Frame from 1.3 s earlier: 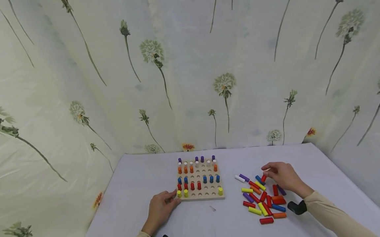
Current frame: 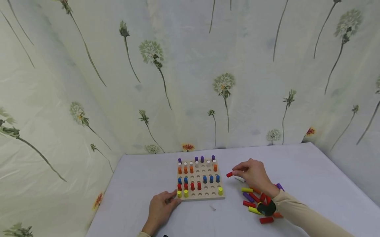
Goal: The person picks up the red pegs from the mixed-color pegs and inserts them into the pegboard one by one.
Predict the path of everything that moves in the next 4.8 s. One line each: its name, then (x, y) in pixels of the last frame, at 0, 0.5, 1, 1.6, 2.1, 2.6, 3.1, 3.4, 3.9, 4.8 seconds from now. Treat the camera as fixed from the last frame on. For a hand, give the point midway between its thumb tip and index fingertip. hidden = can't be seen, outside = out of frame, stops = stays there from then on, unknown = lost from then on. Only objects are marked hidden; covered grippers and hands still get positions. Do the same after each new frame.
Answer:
red peg: (230, 174) (220, 179) (211, 183) (207, 187) stops
right hand: (238, 170) (229, 173) (219, 177) (215, 179) (213, 180) (212, 179) (213, 179) (211, 180) (211, 181) (220, 176)

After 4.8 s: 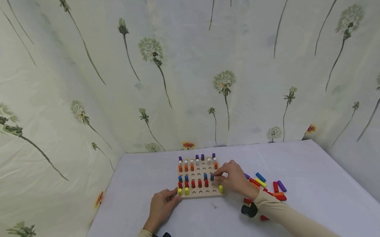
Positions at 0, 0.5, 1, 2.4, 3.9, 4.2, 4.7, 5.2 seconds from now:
red peg: (254, 182) (254, 182) (254, 181) hidden (223, 178) (218, 180) (215, 182) (214, 183)
right hand: (221, 174) (245, 169) (255, 176) (252, 170) (231, 172) (227, 174) (223, 176) (221, 178)

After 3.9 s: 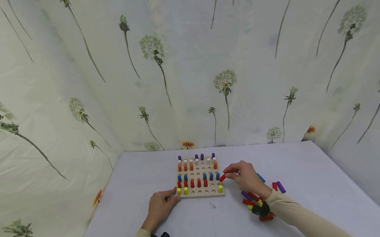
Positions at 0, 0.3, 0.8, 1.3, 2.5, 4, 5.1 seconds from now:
red peg: (223, 178) (218, 179) (214, 182) stops
right hand: (231, 172) (226, 174) (222, 176) (220, 177) (217, 179) (252, 192) (252, 185)

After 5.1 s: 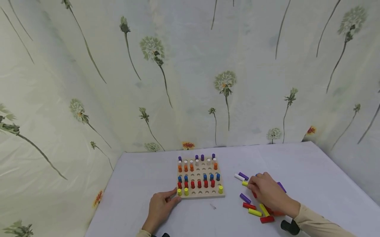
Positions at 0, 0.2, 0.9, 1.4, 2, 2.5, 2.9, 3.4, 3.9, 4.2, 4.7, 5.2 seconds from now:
red peg: (254, 194) (252, 190) (240, 179) (229, 176) (221, 180) (220, 183) stops
right hand: (253, 185) (252, 182) (248, 175) (237, 172) (228, 175) (226, 177) (224, 180) (224, 181) (225, 180) (230, 182) (243, 194) (248, 203)

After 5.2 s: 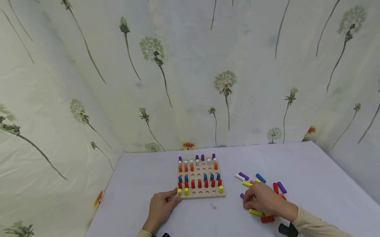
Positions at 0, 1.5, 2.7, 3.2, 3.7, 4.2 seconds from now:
red peg: (248, 206) (236, 183) (204, 172) (193, 171) (187, 170) (184, 172)
right hand: (248, 203) (238, 178) (211, 166) (202, 167) (195, 166) (192, 166)

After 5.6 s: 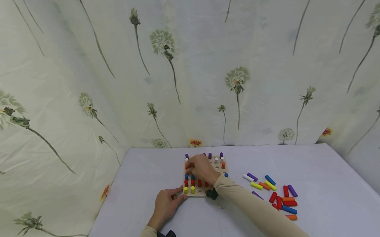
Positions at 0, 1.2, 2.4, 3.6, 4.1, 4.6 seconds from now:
red peg: (273, 197) (273, 197) (273, 197) (269, 201) (266, 201) hidden
right hand: (193, 168) (211, 170) (275, 191) (272, 189) (270, 191) (269, 190)

